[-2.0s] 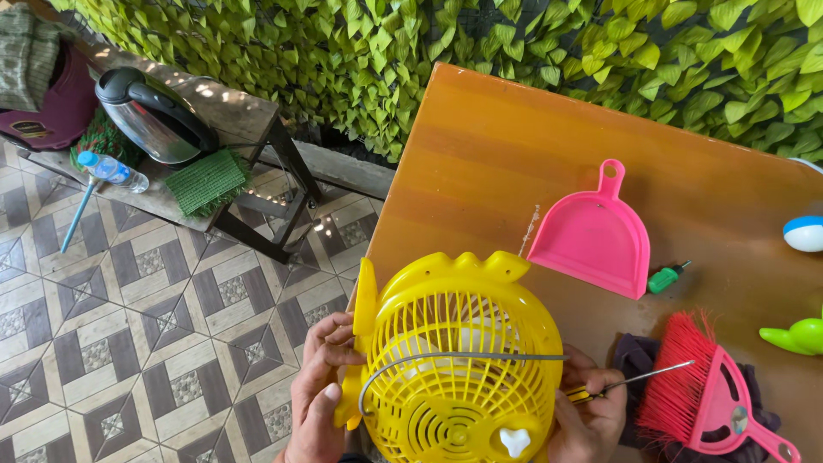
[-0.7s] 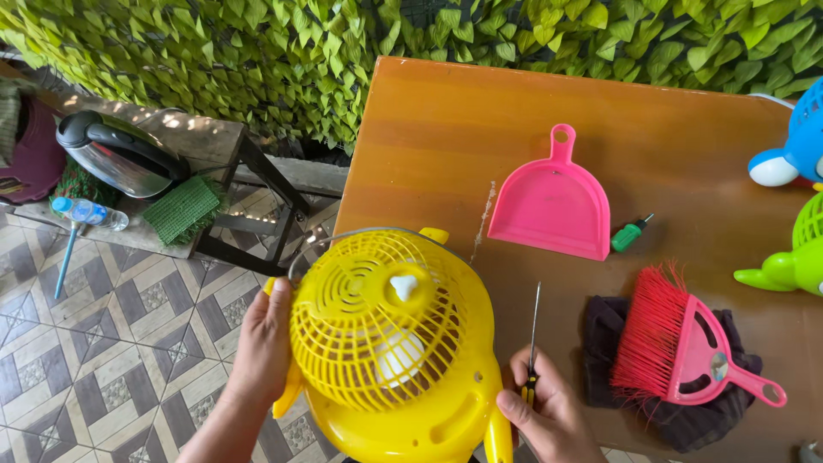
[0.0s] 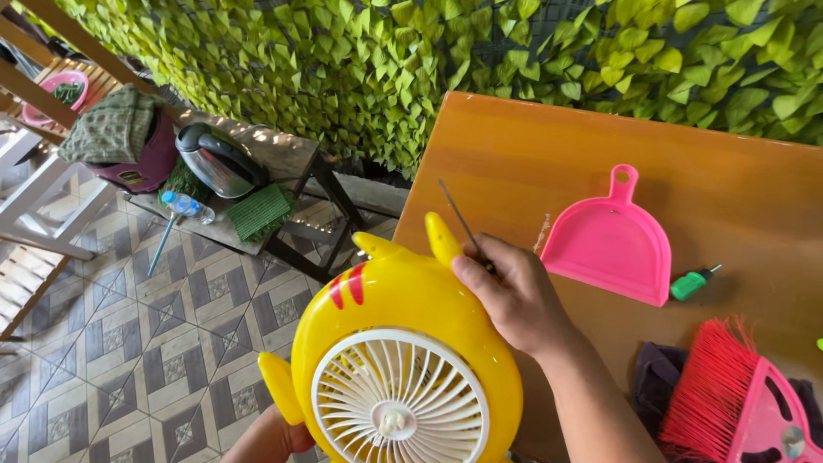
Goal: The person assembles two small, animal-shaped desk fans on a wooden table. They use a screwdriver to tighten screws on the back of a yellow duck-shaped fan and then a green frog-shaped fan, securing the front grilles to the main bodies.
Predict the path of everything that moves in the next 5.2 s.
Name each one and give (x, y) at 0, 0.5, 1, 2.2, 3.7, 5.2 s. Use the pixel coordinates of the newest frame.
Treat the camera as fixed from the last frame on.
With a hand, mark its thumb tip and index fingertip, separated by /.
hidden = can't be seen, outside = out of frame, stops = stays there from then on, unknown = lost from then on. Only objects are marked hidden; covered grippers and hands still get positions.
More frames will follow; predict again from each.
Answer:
yellow animal-shaped desk fan: (405, 367) (427, 389) (443, 373) (483, 341) (429, 315) (423, 324)
long screwdriver with yellow and black handle: (472, 240) (564, 304) (585, 288) (615, 224) (563, 294) (579, 308)
left hand: (346, 377)/(364, 379) (355, 379)/(370, 389) (356, 355)/(373, 370) (389, 338)/(417, 348) (406, 391)/(386, 297) (415, 324)/(383, 248)
right hand: (460, 260)/(461, 271) (547, 332)/(523, 304) (571, 321)/(545, 298) (584, 256)/(570, 239) (564, 330)/(571, 301) (475, 373)/(487, 369)

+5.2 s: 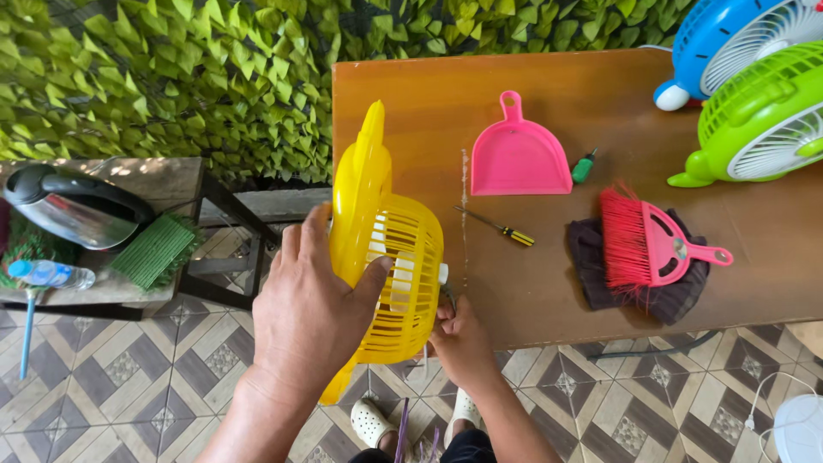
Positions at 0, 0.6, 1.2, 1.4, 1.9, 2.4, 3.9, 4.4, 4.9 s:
yellow animal-shaped desk fan: (382, 264) (272, 252) (136, 356) (156, 396) outside outside outside outside outside
left hand: (375, 264)/(322, 209) (182, 264)/(188, 262) (28, 459)/(52, 404) outside/(61, 430) outside outside outside outside outside
right hand: (427, 319)/(436, 311) (444, 307)/(425, 315) (344, 413)/(348, 406) (299, 442)/(315, 423) (195, 380)/(206, 352) outside outside outside/(113, 412) outside/(207, 405)

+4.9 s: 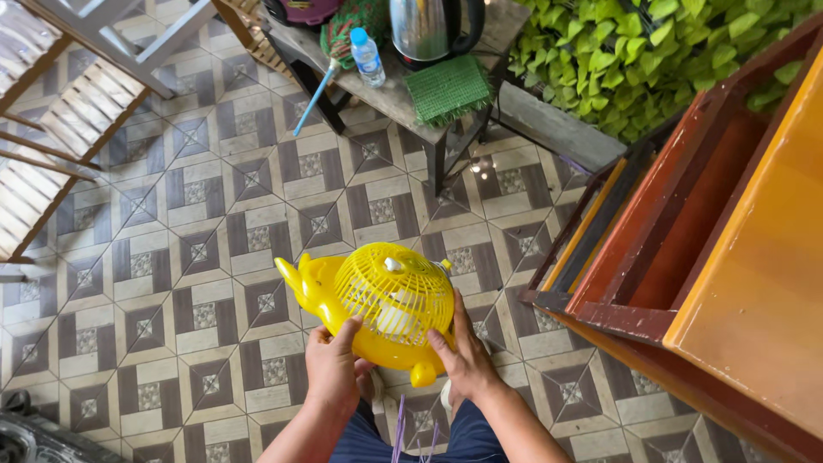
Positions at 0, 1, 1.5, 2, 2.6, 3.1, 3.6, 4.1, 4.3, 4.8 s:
yellow animal-shaped desk fan: (382, 306) (434, 243) (434, 229) (420, 175) (415, 254) stops
left hand: (355, 317)/(346, 318) (439, 227)/(420, 232) (444, 198)/(429, 212) (447, 170)/(435, 177) (448, 179)/(436, 172) (482, 197)/(480, 176) (589, 282)/(593, 256) (807, 367)/(818, 333) outside outside
right hand: (429, 331)/(459, 288) (490, 252)/(497, 220) (490, 217)/(496, 204) (460, 226)/(486, 186) (468, 215)/(490, 166) (468, 211)/(489, 161) (569, 298)/(614, 240) outside outside outside

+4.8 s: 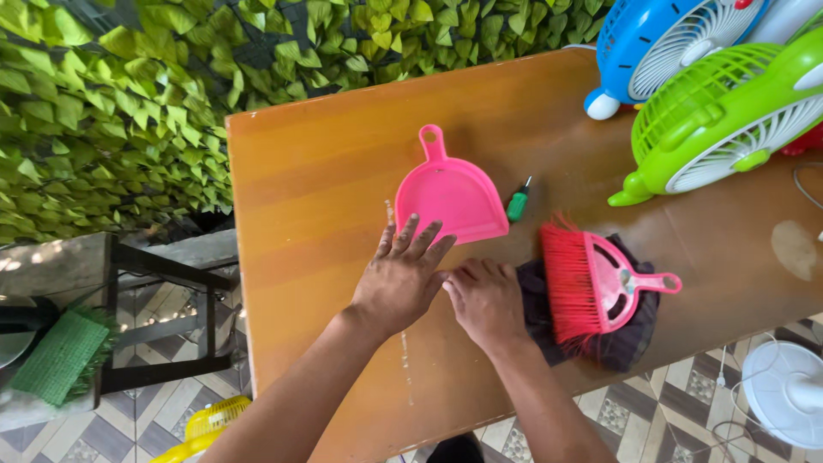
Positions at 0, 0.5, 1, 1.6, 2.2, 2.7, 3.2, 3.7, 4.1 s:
long screwdriver with yellow and black handle: (424, 278) (450, 257) (430, 248) (528, 230) (633, 246) (705, 245) (755, 262) stops
pink dustpan: (447, 199) (374, 184) (290, 165) stops
stubby green screwdriver: (517, 203) (517, 203) (517, 203) (517, 203) (505, 203) (657, 255) (738, 254) stops
green frog-shaped desk fan: (727, 122) (727, 122) (727, 122) (727, 122) (727, 122) (727, 122) (727, 122) (701, 116) (701, 153)
pink hand brush with red bristles: (594, 283) (594, 283) (594, 283) (587, 256) (676, 245) (763, 239) stops
dark purple cloth: (585, 313) (585, 313) (585, 313) (555, 307) (631, 313) (660, 313) stops
left hand: (441, 277)/(443, 234) (385, 235)/(380, 203) (313, 210)/(298, 177) (455, 233)/(448, 195) (491, 245)/(500, 226) (601, 303)/(617, 292) (637, 269)/(642, 241) (638, 153)/(629, 102) (627, 179)/(661, 148)
right hand: (446, 284)/(450, 271) (454, 276)/(462, 268) (436, 271)/(446, 264) (521, 257)/(532, 256) (594, 279)/(610, 263) (638, 270)/(645, 258) (665, 246)/(678, 231) (695, 200)/(704, 188) (739, 203)/(722, 193)

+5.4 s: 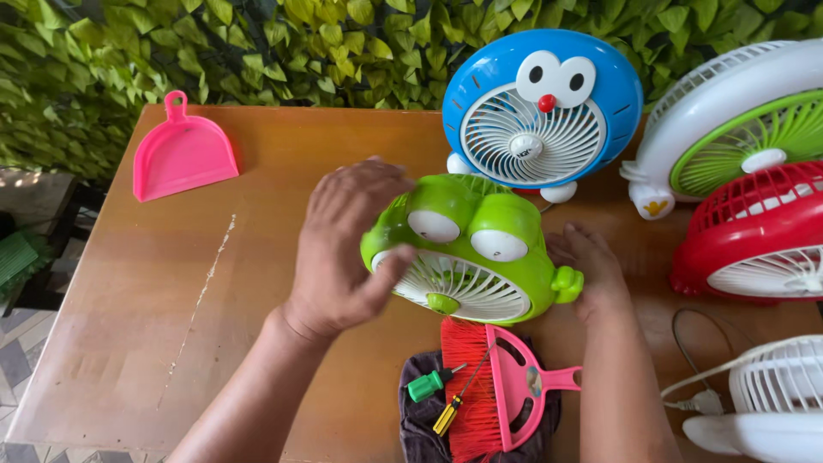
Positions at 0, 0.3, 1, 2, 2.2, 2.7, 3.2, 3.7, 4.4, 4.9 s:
green frog-shaped desk fan: (463, 251) (481, 251) (490, 259) (496, 270) (496, 270) (503, 276) (272, 315) (145, 313) (220, 327) (155, 368)
left hand: (413, 254)/(408, 188) (512, 285)/(515, 195) (497, 290)/(521, 213) (623, 236)/(618, 206) (662, 280)/(661, 274) (553, 249)/(550, 224) (214, 254)/(208, 253) (114, 257)/(119, 256) (88, 287)/(124, 279) (90, 326)/(111, 328)
right hand: (575, 227)/(564, 224) (530, 219)/(495, 219) (533, 243)/(549, 252) (546, 262)/(548, 263) (585, 281)/(597, 252) (600, 258)/(592, 216) (390, 265)/(381, 251) (309, 307)/(339, 254) (372, 291)/(364, 269) (292, 319)/(309, 319)

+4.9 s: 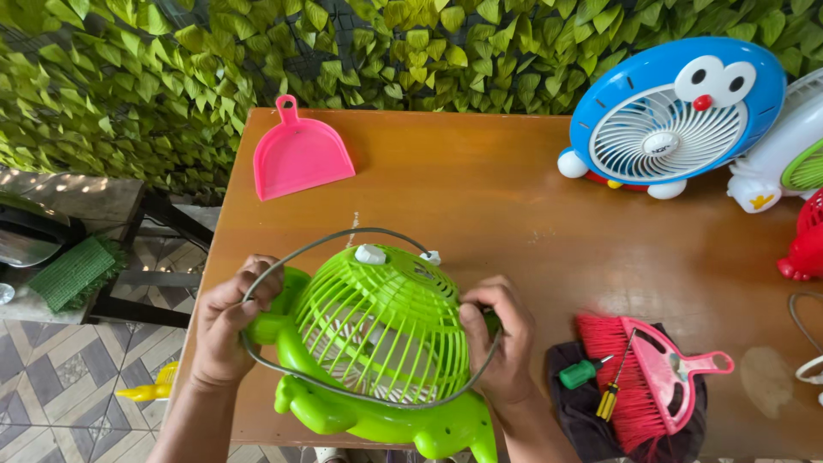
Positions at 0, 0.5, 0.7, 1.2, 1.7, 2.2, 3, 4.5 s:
long screwdriver with yellow and black handle: (613, 386) (613, 386) (613, 386) (622, 383) (710, 324) (282, 315) hidden hidden
green frog-shaped desk fan: (379, 347) (351, 325) (375, 328) (375, 328) (375, 328) (384, 333) (387, 344) (391, 338)
left hand: (259, 307)/(268, 310) (286, 284)/(292, 291) (292, 262)/(294, 272) (576, 272)/(549, 278) (327, 259)/(327, 226) (313, 338)/(303, 284) (312, 349)/(307, 300) (308, 349)/(310, 312)
right hand: (466, 304)/(471, 304) (446, 343)/(446, 323) (522, 365)/(509, 333) (612, 393)/(638, 394) (700, 348)/(697, 336) (310, 320)/(310, 316) (269, 337)/(276, 330) (207, 350)/(174, 327)

